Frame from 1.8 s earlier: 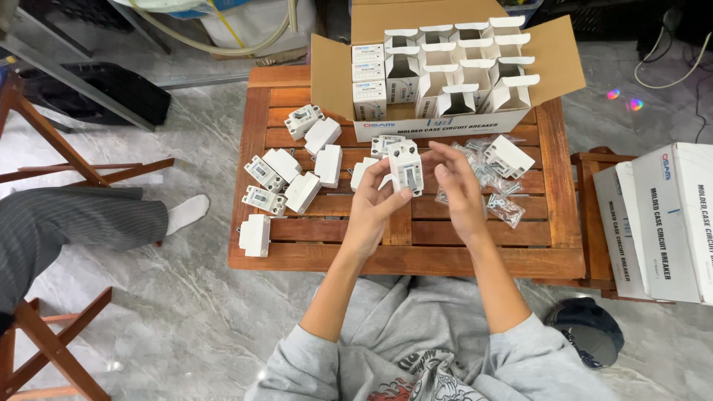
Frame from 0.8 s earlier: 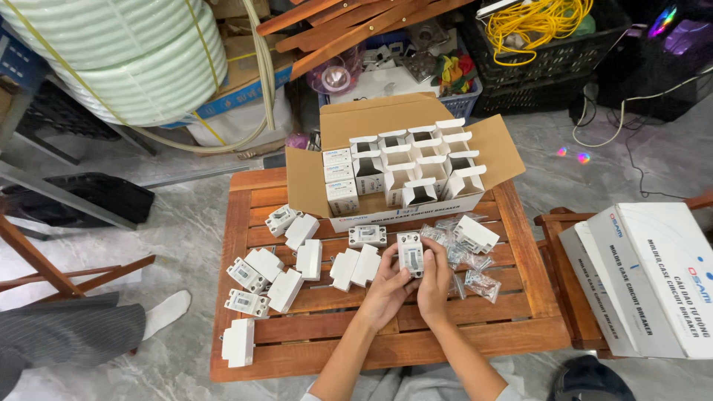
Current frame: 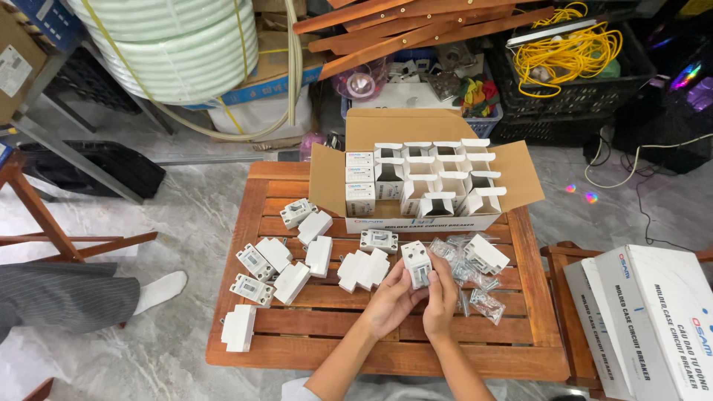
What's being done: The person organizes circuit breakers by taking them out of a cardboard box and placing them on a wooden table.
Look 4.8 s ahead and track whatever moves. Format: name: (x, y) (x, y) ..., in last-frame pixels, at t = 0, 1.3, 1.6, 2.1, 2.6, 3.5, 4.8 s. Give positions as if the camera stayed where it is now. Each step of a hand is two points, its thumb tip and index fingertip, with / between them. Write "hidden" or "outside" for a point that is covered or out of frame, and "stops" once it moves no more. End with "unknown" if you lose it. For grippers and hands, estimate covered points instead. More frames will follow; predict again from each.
right hand: (433, 273)/(426, 253) (410, 283)/(421, 252) (407, 280)/(420, 252) (417, 279)/(426, 251) (426, 278)/(430, 251) (432, 273)/(432, 250) (432, 269)/(434, 246)

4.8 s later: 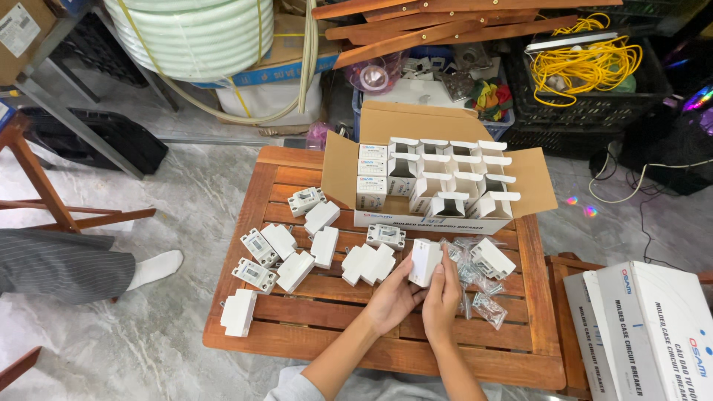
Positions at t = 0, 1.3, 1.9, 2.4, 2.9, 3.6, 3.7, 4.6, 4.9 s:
right hand: (440, 268)/(444, 246) (433, 277)/(437, 254) (425, 283)/(433, 250) (413, 277)/(432, 251) (443, 275)/(438, 253) (437, 276)/(444, 255) (437, 276)/(444, 255) (437, 283)/(448, 255) (435, 281)/(443, 256)

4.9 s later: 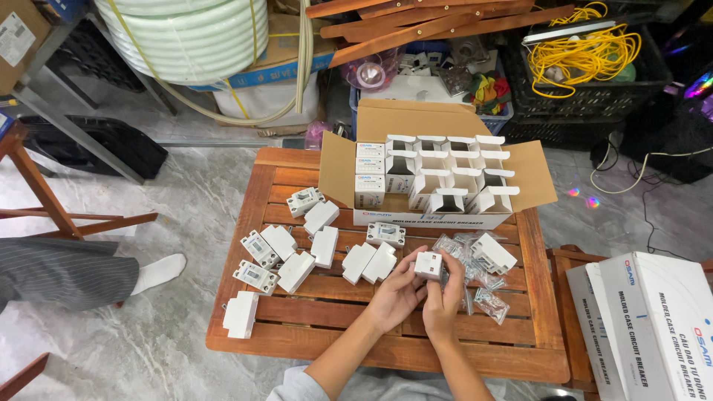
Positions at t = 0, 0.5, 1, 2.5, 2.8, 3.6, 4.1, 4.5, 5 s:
white circuit breaker: (429, 266) (429, 266) (428, 266) (429, 264) (428, 265) (437, 250) (434, 251) (444, 262) (442, 268)
left hand: (416, 270)/(424, 248) (416, 272)/(425, 250) (415, 267)/(425, 261) (414, 259)/(439, 259) (411, 258)/(438, 259) (429, 268)/(418, 235) (425, 268)/(414, 234) (436, 256)/(443, 231) (428, 185)/(396, 168)
right hand: (434, 278)/(442, 253) (434, 279)/(441, 252) (430, 280)/(443, 249) (416, 273)/(439, 249) (414, 272)/(438, 250) (437, 263)/(448, 251) (446, 268)/(446, 246) (438, 270)/(453, 252) (437, 269)/(451, 254)

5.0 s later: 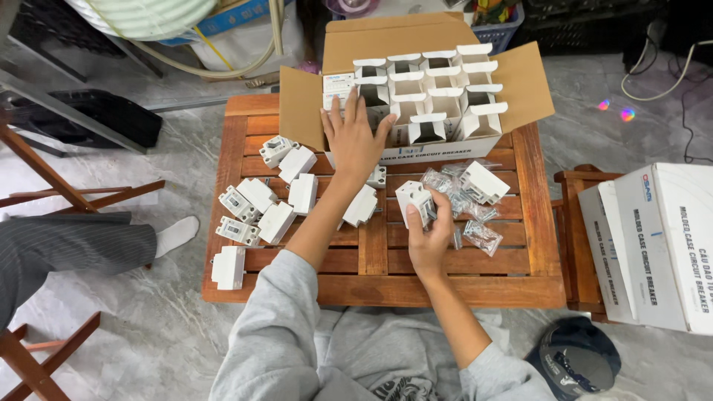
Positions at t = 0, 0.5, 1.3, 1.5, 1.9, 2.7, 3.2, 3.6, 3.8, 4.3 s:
white circuit breaker: (416, 205) (415, 200) (405, 232) (394, 232) (390, 236) (391, 241) (390, 240) (387, 243) stops
small white product box: (375, 100) (358, 166) (396, 248) (400, 248) (401, 248) (403, 244) stops
small clear bag of screws: (482, 236) (482, 236) (482, 236) (482, 236) (482, 236) (482, 236) (482, 229) (414, 256) (411, 249) hidden
left hand: (395, 116)/(362, 101) (343, 174)/(332, 149) (405, 261)/(389, 223) (407, 259)/(389, 220) (404, 254)/(387, 219) (416, 257)/(384, 224) (423, 260)/(378, 221) (417, 256)/(375, 222) (411, 254)/(375, 223) (404, 251)/(374, 227)
right hand: (409, 207)/(426, 189) (411, 205)/(429, 190) (401, 249)/(427, 224) (389, 251)/(412, 227) (389, 253)/(402, 228) (460, 243)/(458, 233) (482, 233)/(483, 233) (412, 253)/(394, 245) (397, 256)/(394, 243) (397, 249)/(403, 252)

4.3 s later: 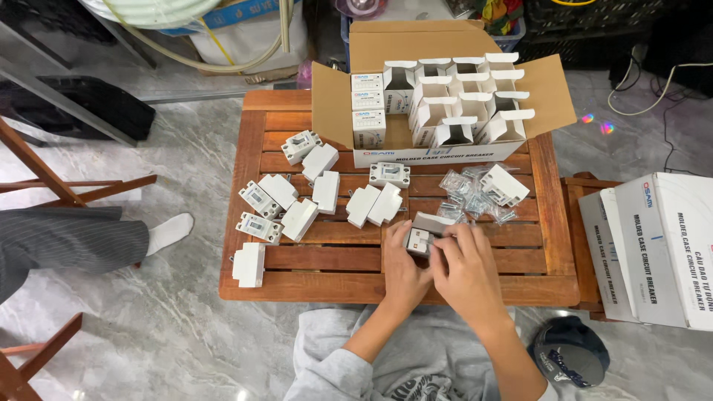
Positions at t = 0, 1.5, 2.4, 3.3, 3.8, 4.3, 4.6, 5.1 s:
small white product box: (427, 239) (430, 240) (429, 240) (431, 242) (407, 160) (361, 121) (365, 130) (365, 139)
left hand: (435, 248)/(408, 223) (445, 253)/(427, 235) (425, 246)/(426, 226) (436, 250)/(439, 230) (405, 176)/(396, 145) (365, 129)/(366, 101) (368, 139)/(370, 114) (371, 161)/(376, 144)
right hand: (433, 245)/(439, 248) (446, 248)/(449, 233) (435, 247)/(432, 238) (439, 254)/(435, 240) (457, 250)/(458, 228) (454, 242)/(455, 228) (455, 238)/(452, 228) (449, 233)/(446, 227)

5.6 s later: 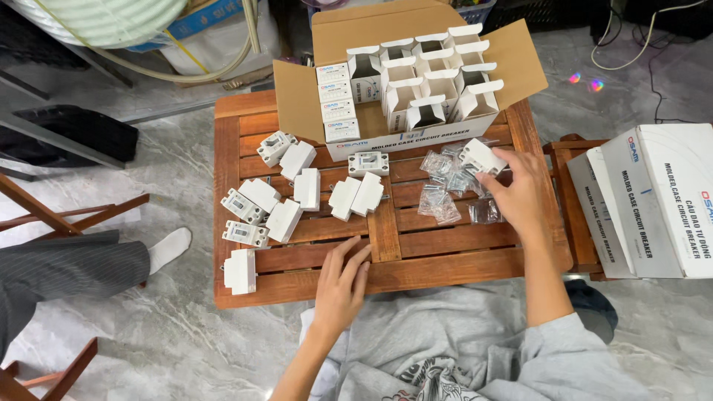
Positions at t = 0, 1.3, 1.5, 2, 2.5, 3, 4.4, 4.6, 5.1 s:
white circuit breaker: (481, 159) (412, 178) (402, 182) (402, 184) (403, 183) (403, 183) (408, 182) stops
left hand: (365, 263)/(371, 246) (415, 204)/(400, 166) (408, 204)/(393, 169) (406, 208)/(391, 170) stops
right hand: (479, 177)/(496, 151) (413, 188)/(420, 159) (402, 196)/(410, 161) (399, 200)/(412, 161) (403, 200)/(414, 162) (404, 197)/(415, 164) stops

